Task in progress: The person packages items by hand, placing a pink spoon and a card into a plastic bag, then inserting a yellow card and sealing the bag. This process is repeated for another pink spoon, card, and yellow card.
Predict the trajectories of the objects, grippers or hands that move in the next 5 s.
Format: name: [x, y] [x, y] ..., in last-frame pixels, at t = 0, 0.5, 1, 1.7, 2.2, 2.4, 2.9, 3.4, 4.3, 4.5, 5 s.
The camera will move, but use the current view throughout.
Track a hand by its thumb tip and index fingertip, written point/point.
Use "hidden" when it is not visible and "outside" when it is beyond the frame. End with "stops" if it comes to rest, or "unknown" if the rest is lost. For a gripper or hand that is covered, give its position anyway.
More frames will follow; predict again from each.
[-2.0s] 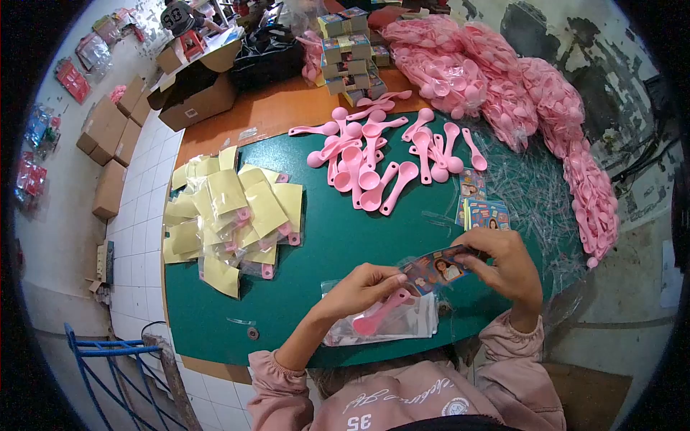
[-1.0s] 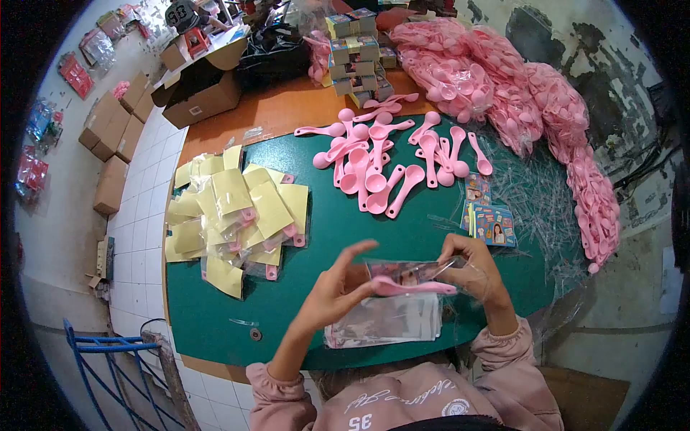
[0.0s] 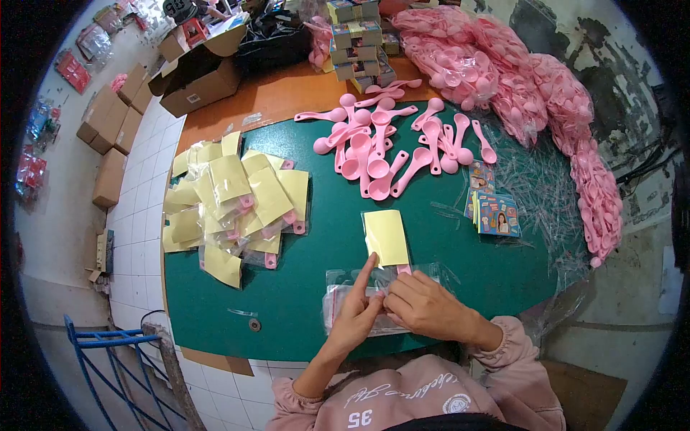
pink plastic spoon: [402, 268] [401, 267] [405, 270] [411, 284] [409, 289] [409, 289] [239, 203] hidden hidden hidden hidden
picture card with yellow back: [386, 237] [385, 235] [387, 238] [386, 256] [385, 260] [385, 259] [220, 184] hidden hidden hidden hidden
clear plastic bag: [387, 250] [388, 253] [390, 252] [389, 264] [388, 267] [388, 267] [224, 191] hidden hidden hidden hidden
pink plastic spoon: [412, 171] [412, 171] [412, 171] [412, 171] [412, 171] [412, 171] [412, 171] [423, 160] [426, 161] [405, 190] [380, 263]
clear plastic bag: hidden hidden hidden hidden hidden hidden hidden [411, 290] [368, 244] [371, 246] [359, 237]
left hand: [381, 294]/[370, 254] [379, 288]/[389, 266] [386, 296]/[405, 284] [389, 306]/[385, 297] [379, 304]/[371, 301] [379, 304]/[373, 291] [233, 226]/[213, 200] [407, 290]/[408, 267] [364, 231]/[365, 219] [366, 229]/[368, 218] [353, 222]/[354, 212]
right hand: [392, 311]/[393, 301] [507, 222]/[507, 219] [417, 297]/[415, 275] [416, 287]/[418, 287] [415, 287]/[419, 282] [416, 285]/[412, 267] [534, 151]/[543, 146] [413, 193]/[403, 181] [419, 197]/[411, 189] [419, 198]/[412, 191] [409, 268]/[409, 238]

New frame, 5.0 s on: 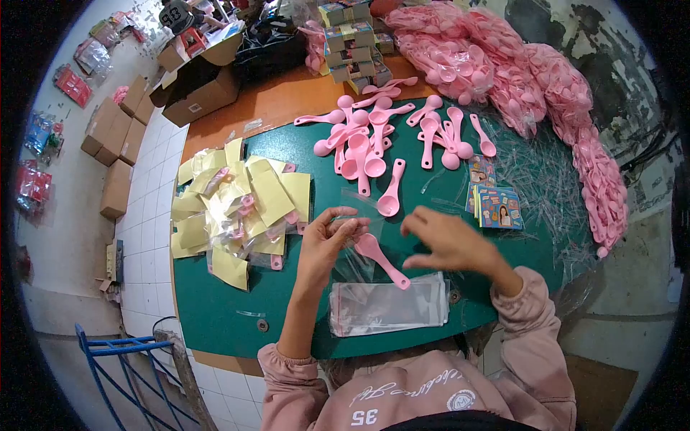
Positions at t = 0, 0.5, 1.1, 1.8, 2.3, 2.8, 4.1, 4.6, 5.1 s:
pink plastic spoon: [381, 260] [398, 225] [398, 250] [396, 257] [392, 251] [399, 259] [402, 273] [406, 286] [417, 260]
picture card with yellow back: [500, 208] [500, 208] [500, 208] [500, 208] [499, 209] [503, 201] [458, 240] [431, 259] [413, 244]
clear plastic bag: [360, 235] [365, 243] [397, 255] [403, 252] [395, 238] [410, 242] [413, 259] [417, 276] [424, 248]
left hand: [352, 221]/[354, 211] [360, 227]/[362, 216] [394, 252]/[400, 238] [396, 238]/[411, 247] [380, 210]/[398, 210] [398, 225]/[415, 227] [414, 243]/[417, 252] [423, 262]/[407, 206] [385, 247]/[375, 209]
right hand: [410, 264]/[409, 234] [414, 228]/[413, 216] [417, 229]/[413, 222] [429, 227]/[425, 219] [516, 214]/[522, 203] [527, 190]/[528, 187] [490, 222]/[489, 210] [435, 266]/[427, 250] [438, 240]/[439, 230]

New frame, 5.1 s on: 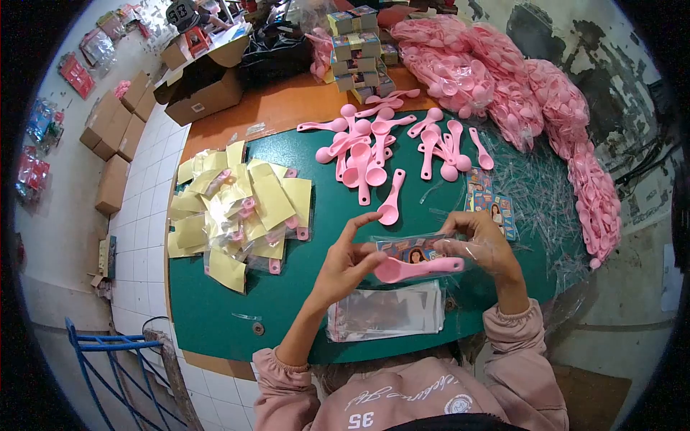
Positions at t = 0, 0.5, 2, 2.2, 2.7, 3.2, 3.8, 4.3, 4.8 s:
pink plastic spoon: [416, 267] [402, 258] [397, 302] [399, 302] [390, 296] [390, 306] [397, 312] [396, 313] [281, 299]
picture card with yellow back: [412, 252] [396, 242] [367, 282] [369, 283] [362, 273] [362, 283] [368, 286] [367, 286] [292, 268]
clear plastic bag: [423, 256] [415, 247] [375, 292] [377, 293] [370, 287] [369, 296] [372, 294] [371, 294] [289, 274]
left hand: [386, 254]/[377, 217] [377, 247]/[365, 211] [387, 331]/[399, 329] [392, 331]/[401, 329] [378, 321]/[390, 327] [365, 340]/[368, 335] [373, 330]/[364, 325] [367, 325]/[366, 317] [245, 282]/[234, 266]
right hand: [437, 249]/[438, 240] [437, 262]/[423, 242] [410, 348]/[404, 339] [412, 348]/[408, 341] [572, 183]/[566, 171] [402, 321]/[400, 308] [398, 306]/[404, 304] [399, 305]/[396, 295] [453, 294]/[450, 279]

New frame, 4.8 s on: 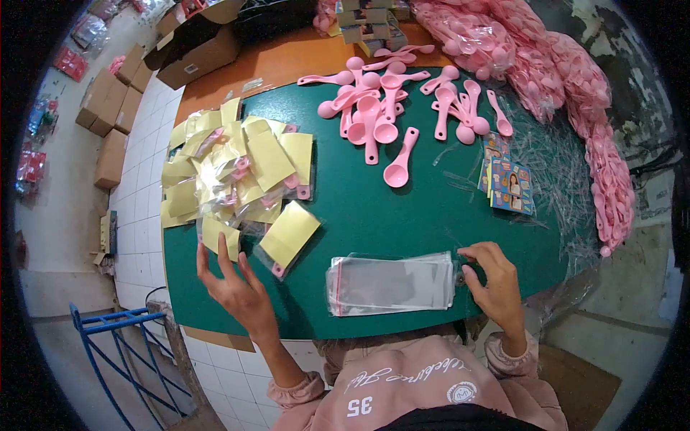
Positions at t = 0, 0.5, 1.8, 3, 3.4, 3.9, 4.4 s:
pink plastic spoon: [443, 112] [443, 112] [443, 112] [443, 112] [441, 106] [463, 153] [446, 209]
clear plastic bag: hidden hidden hidden [422, 272] [414, 265] [419, 226] [421, 231]
stack of clear plastic bags: [390, 284] [389, 285] [400, 270] [403, 291] stops
left hand: [237, 252]/[224, 235] [441, 313]/[435, 275] [423, 306]/[429, 285] [420, 268]/[421, 256] [413, 255]/[417, 246] [405, 228]/[401, 204] [411, 232]/[411, 203]
right hand: [467, 270]/[465, 253] [455, 287]/[456, 257] [469, 276]/[461, 251] [463, 123]/[466, 116] [434, 139]/[438, 121] [480, 146]/[478, 136] [468, 185]/[470, 171]

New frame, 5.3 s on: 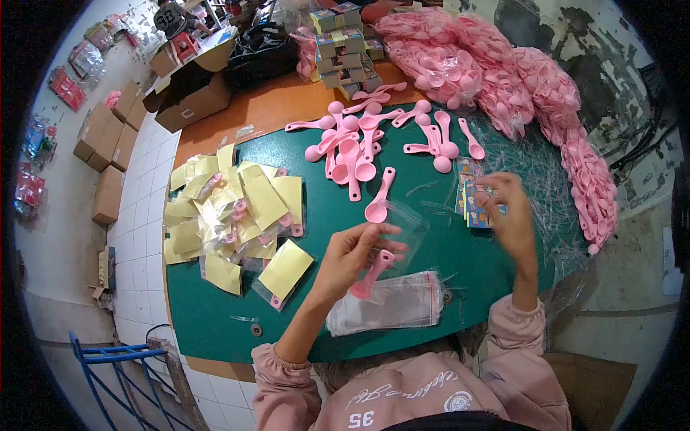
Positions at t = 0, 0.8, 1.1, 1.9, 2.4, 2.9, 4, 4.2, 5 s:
pink plastic spoon: [372, 275] [379, 280] [397, 289] [398, 282] [405, 264] hidden [396, 292] [400, 289] [405, 304]
picture card with yellow back: [482, 207] [437, 242] [426, 266] [409, 264] [403, 254] [384, 264] [379, 263] [381, 260] [385, 276]
clear plastic bag: [388, 248] [394, 267] [412, 275] [408, 275] [417, 258] [389, 280] [385, 280] [387, 275] [389, 290]
left hand: [376, 226]/[397, 233] [396, 238]/[406, 250] [420, 257]/[426, 244] [411, 259]/[395, 220] [371, 271]/[362, 230] [378, 314]/[360, 277] [373, 321]/[350, 273] [390, 319]/[364, 273] [385, 329]/[385, 308]
right hand: [480, 192]/[476, 185] [464, 225]/[464, 213] [440, 256]/[437, 240] [417, 270]/[410, 253] [436, 250]/[438, 243] [403, 324]/[400, 306] [530, 200]/[533, 193] [483, 250]/[484, 224] [411, 316]/[410, 305]

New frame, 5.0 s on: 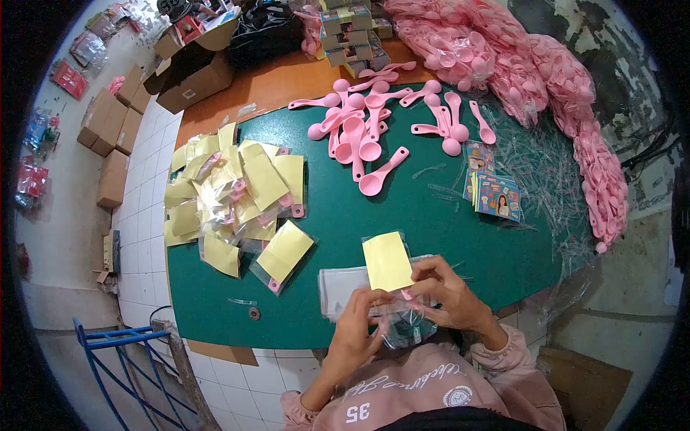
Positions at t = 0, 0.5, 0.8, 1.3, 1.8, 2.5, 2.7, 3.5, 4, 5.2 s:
pink plastic spoon: [406, 293] [408, 295] [411, 291] [417, 296] [422, 308] [421, 309] [423, 310] hidden hidden hidden
picture card with yellow back: [387, 262] [391, 263] [389, 265] [394, 265] [403, 277] [399, 280] [400, 281] [242, 226] stops
clear plastic bag: [391, 276] [393, 276] [393, 275] [398, 272] [404, 283] [400, 285] [401, 285] [244, 229] stops
pink plastic spoon: [382, 173] [382, 173] [382, 173] [382, 173] [382, 173] [382, 173] [382, 173] [384, 176] [444, 197] [397, 252]
clear plastic bag: hidden hidden hidden hidden hidden hidden hidden [397, 274] [399, 239] [405, 255]
left hand: [385, 318]/[385, 296] [380, 311]/[387, 298] [392, 310]/[392, 288] [417, 314]/[410, 282] [398, 326]/[392, 318] [392, 319]/[384, 317] [393, 321]/[389, 307] [394, 268]/[392, 251] [387, 241]/[383, 235] [396, 239]/[402, 224]
right hand: [413, 306]/[411, 294] [418, 321]/[422, 306] [426, 316]/[428, 309] [425, 319]/[426, 304] [431, 314]/[433, 306] [429, 305]/[432, 298] [430, 307]/[425, 285] [410, 173]/[405, 164] [469, 180]/[473, 167] [418, 218]/[425, 204]

